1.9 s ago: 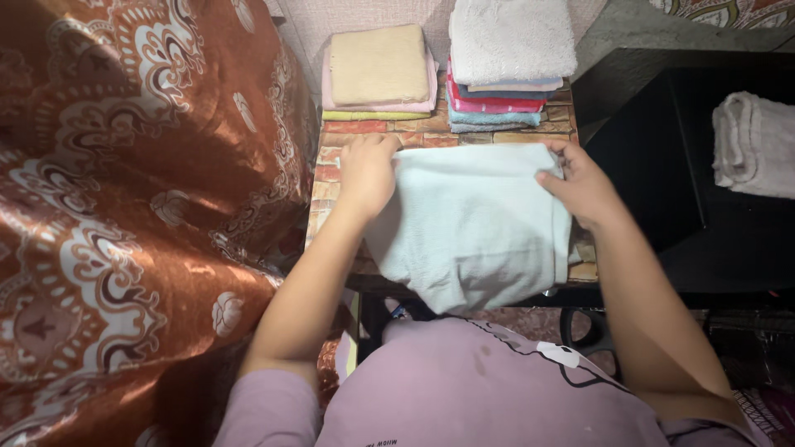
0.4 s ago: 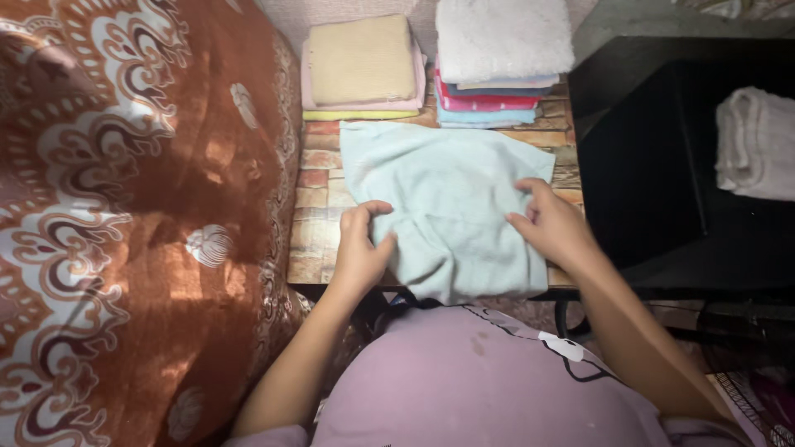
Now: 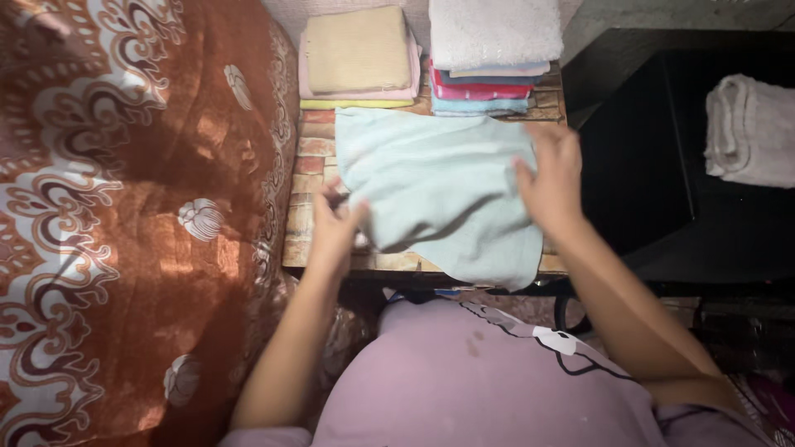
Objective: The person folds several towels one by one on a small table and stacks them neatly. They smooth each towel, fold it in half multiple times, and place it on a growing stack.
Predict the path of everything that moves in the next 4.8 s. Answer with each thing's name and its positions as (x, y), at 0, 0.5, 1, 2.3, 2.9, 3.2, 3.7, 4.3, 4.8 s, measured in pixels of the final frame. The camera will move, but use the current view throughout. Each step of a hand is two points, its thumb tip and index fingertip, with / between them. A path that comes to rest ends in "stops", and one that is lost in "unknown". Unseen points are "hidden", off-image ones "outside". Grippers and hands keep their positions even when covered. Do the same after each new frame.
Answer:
pale mint towel: (445, 189) (451, 179) (437, 177) (442, 180) (449, 183) (448, 195) (448, 188) (451, 181) (447, 167)
left hand: (365, 200)/(341, 178) (367, 198)/(376, 186) (395, 196)/(391, 181) (392, 228)/(390, 214) (329, 218)/(325, 206) (355, 271)/(351, 260) (365, 210)/(370, 208) (355, 212)/(376, 205) (350, 193)/(368, 179)
right hand: (516, 164)/(523, 139) (456, 229)/(435, 189) (490, 178)/(477, 185) (408, 229)/(397, 219) (504, 261)/(511, 242) (540, 271)/(547, 254) (503, 217)/(500, 208) (501, 209)/(491, 202) (533, 152)/(520, 136)

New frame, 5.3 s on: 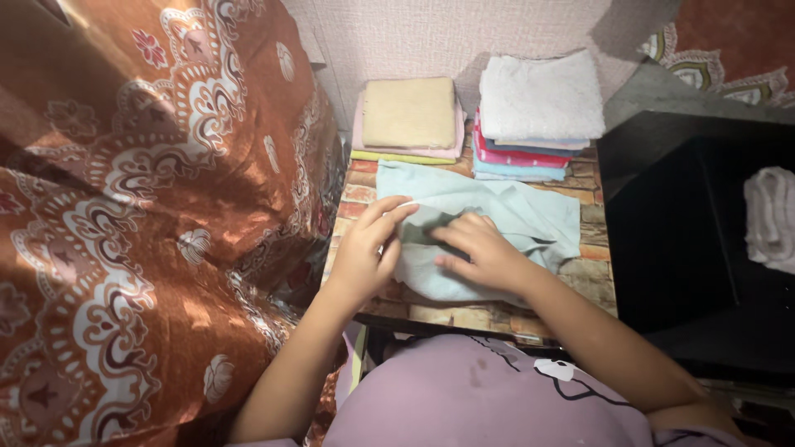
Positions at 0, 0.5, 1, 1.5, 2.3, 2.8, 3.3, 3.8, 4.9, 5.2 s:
pale mint towel: (475, 226) (469, 215) (462, 222) (459, 278) (463, 277) (444, 271) (442, 272) (442, 274) (449, 265) (463, 261)
left hand: (393, 237)/(413, 207) (373, 232)/(396, 213) (402, 253)/(392, 229) (413, 261)/(416, 249) (410, 223)/(411, 209) (483, 256)/(465, 215) (485, 251)/(465, 211) (482, 245)/(455, 208) (506, 265)/(504, 228) (515, 265)/(510, 223)
right hand: (438, 263)/(435, 239) (435, 258)/(417, 241) (469, 214)/(461, 200) (512, 287)/(499, 273) (510, 228)/(517, 214) (546, 213)/(540, 199) (531, 227)/(548, 198) (520, 269)/(555, 213) (526, 222)/(543, 204) (546, 188)/(551, 176)

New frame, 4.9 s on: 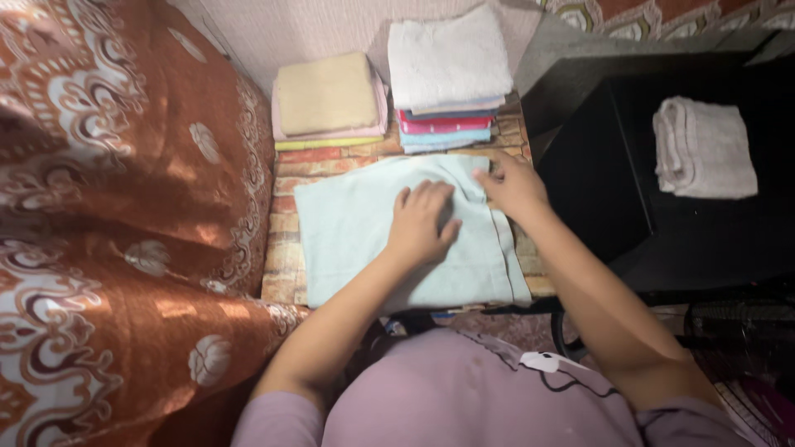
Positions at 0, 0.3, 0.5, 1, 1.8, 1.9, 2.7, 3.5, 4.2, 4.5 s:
pale mint towel: (404, 233) (415, 227) (411, 231) (409, 227) (441, 222) (442, 225) (433, 238) (422, 244) stops
left hand: (457, 225)/(451, 187) (465, 223)/(456, 181) (466, 220)/(455, 177) (482, 202)/(500, 192) (503, 173)/(505, 156) (505, 173)/(506, 155) (399, 266)/(393, 221) (428, 269)/(417, 231) (391, 339)/(416, 306) (392, 311)/(395, 297)
right hand: (475, 179)/(489, 157) (488, 140)/(491, 127) (475, 161)/(491, 153) (487, 218)/(510, 190) (533, 225)/(542, 221) (535, 224)/(544, 215) (464, 200)/(469, 166) (445, 246)/(440, 228) (459, 291)/(432, 282) (436, 346)/(408, 282)

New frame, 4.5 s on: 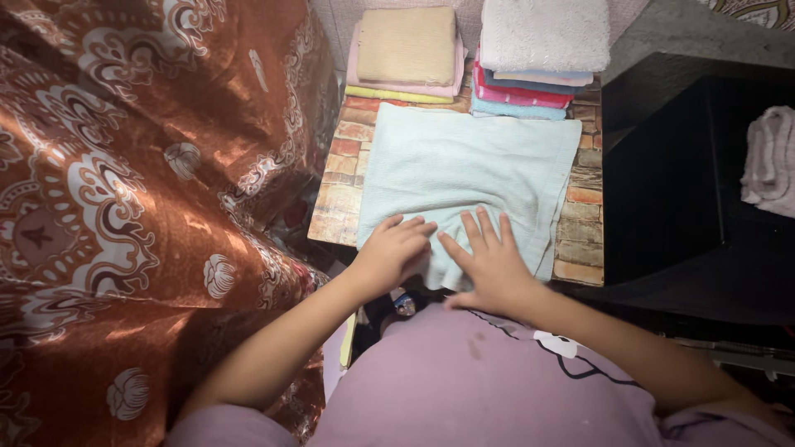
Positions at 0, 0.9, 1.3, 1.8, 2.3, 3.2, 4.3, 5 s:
left hand: (420, 255)/(425, 243) (402, 196)/(411, 190) (389, 249)/(407, 217) (392, 222)/(388, 204) (383, 216)/(382, 204) (368, 186)/(359, 174) (382, 228)/(363, 183) (383, 243)/(346, 185)
right hand: (453, 299)/(441, 232) (507, 188)/(504, 170) (513, 223)/(485, 188) (488, 280)/(471, 224) (544, 205)/(529, 177) (491, 203)/(506, 198) (450, 252)/(437, 212) (366, 179)/(370, 176)

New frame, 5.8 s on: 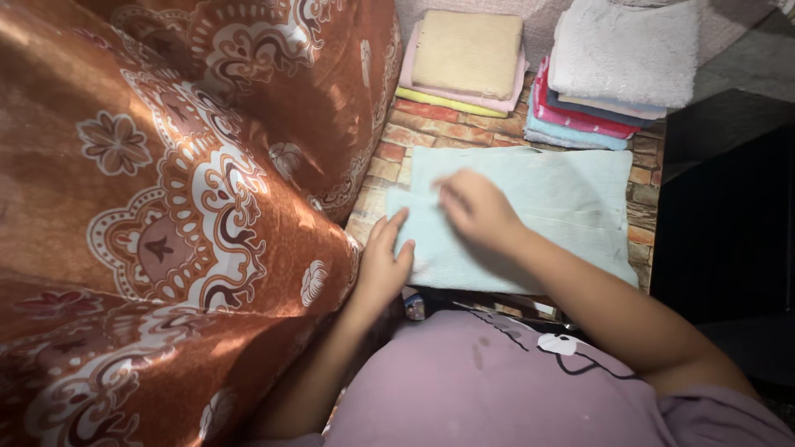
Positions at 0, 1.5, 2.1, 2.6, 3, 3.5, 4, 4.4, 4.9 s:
pale mint towel: (519, 221) (481, 172) (495, 182) (485, 187) (463, 194) (510, 44) (481, 208) (466, 161) (461, 166)
left hand: (410, 245)/(406, 211) (414, 177)/(382, 151) (395, 200)/(385, 199) (390, 205)/(379, 197) (394, 172)/(380, 160) (478, 92)/(492, 57) (453, 255)/(479, 230) (448, 180)/(438, 160) (448, 185)/(441, 169)
right hand: (441, 203)/(434, 189) (569, 142)/(583, 123) (441, 213)/(434, 169) (459, 173)/(462, 128) (461, 179)/(451, 172) (543, 71)/(545, 49) (517, 244)/(497, 235) (489, 154)/(494, 122) (450, 187)/(449, 147)

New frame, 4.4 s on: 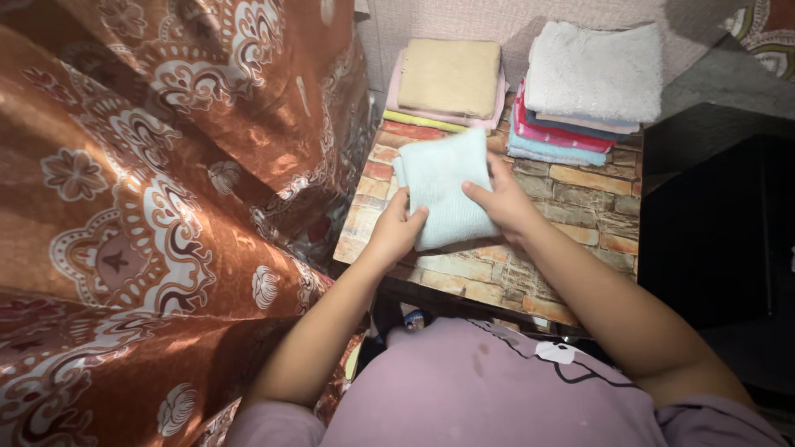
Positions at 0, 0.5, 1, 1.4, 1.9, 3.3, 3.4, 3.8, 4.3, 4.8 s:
pale mint towel: (447, 189) (443, 194) (449, 196) (450, 195) (444, 153) (436, 45) (430, 46) (438, 62) stops
small off-white towel: outside outside outside outside outside outside outside outside (746, 229) (710, 249)
left hand: (425, 211)/(416, 192) (426, 216)/(421, 199) (420, 160)/(421, 153) (407, 158)/(396, 147) (430, 130)/(439, 133) (431, 46)/(420, 3) (435, 50)/(422, 8) (658, 148)/(678, 137) outside outside
right hand: (461, 185)/(467, 153) (426, 219)/(423, 181) (465, 174)/(490, 141) (430, 215)/(430, 175) (467, 176)/(501, 135) (438, 90)/(449, 35) (442, 127)/(443, 76) (663, 177)/(671, 164) outside outside

